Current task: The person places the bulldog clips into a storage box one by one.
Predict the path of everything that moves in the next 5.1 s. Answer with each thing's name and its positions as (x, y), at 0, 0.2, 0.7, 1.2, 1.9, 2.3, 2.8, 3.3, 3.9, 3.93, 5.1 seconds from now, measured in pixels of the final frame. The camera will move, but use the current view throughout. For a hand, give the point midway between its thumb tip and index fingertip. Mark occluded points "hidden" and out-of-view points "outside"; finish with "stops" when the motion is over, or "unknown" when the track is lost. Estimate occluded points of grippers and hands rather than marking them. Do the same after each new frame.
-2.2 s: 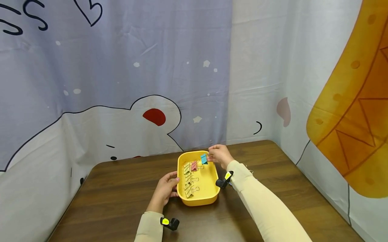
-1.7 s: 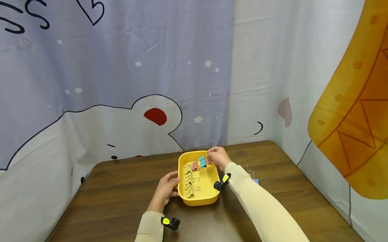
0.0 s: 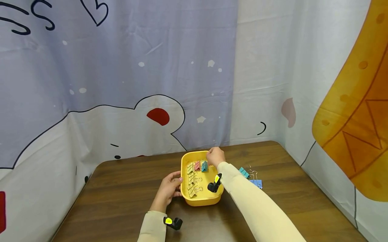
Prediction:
teal bulldog clip: (244, 172) (244, 172) (244, 172) (244, 172) (244, 172) (244, 172) (244, 173) (242, 172) (238, 164) (238, 164) (214, 161)
right hand: (207, 156) (208, 155) (220, 147) (242, 149) (247, 159) (245, 162) (245, 163) (245, 162) (242, 155) (242, 155) (218, 152)

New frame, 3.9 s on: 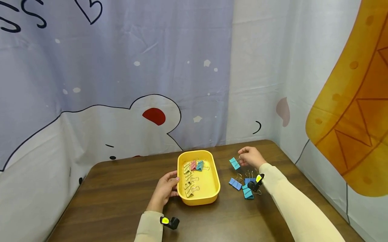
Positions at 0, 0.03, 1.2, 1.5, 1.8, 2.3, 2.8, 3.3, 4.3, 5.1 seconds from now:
teal bulldog clip: (235, 163) (234, 163) (211, 160) (206, 163) (203, 165) (200, 170) (197, 174) (195, 175) stops
right hand: (238, 154) (238, 154) (214, 151) (210, 153) (205, 154) (203, 159) (200, 165) (199, 166) (204, 157) (233, 159)

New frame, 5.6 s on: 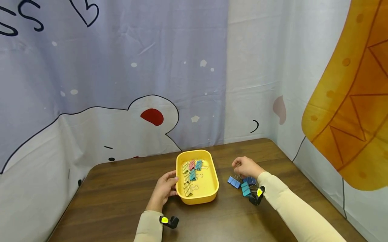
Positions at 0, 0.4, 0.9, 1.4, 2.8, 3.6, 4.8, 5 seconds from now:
blue bulldog clip: (233, 182) (233, 182) (232, 178) (225, 171) (197, 181) (194, 186) stops
right hand: (233, 168) (233, 170) (232, 167) (226, 160) (200, 171) (198, 177) (213, 157) (225, 156)

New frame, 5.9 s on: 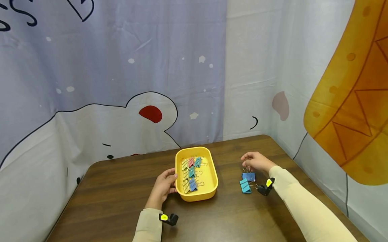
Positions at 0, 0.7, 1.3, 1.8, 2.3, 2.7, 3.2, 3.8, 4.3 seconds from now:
blue bulldog clip: (249, 177) (248, 176) (238, 167) (221, 159) (210, 157) (203, 157) (200, 161) (199, 167) (200, 171)
right hand: (241, 161) (244, 162) (241, 155) (225, 148) (214, 146) (208, 146) (205, 151) (203, 156) (203, 160)

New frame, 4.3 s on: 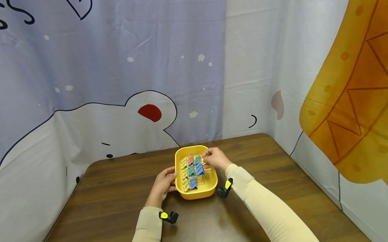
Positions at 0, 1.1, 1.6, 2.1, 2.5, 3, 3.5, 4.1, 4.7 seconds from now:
right hand: (203, 158) (206, 159) (205, 158) (204, 165) (204, 169) (203, 169) (204, 164) (202, 160) (201, 159)

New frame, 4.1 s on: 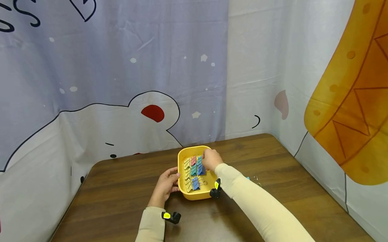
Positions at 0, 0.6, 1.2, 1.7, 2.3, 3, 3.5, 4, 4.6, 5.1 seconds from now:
teal bulldog clip: (248, 178) (248, 178) (248, 178) (248, 178) (248, 178) (249, 184) (245, 178) (230, 170) (217, 167) (211, 171)
right hand: (204, 161) (204, 159) (213, 149) (238, 152) (251, 164) (251, 173) (247, 167) (233, 158) (219, 154) (212, 159)

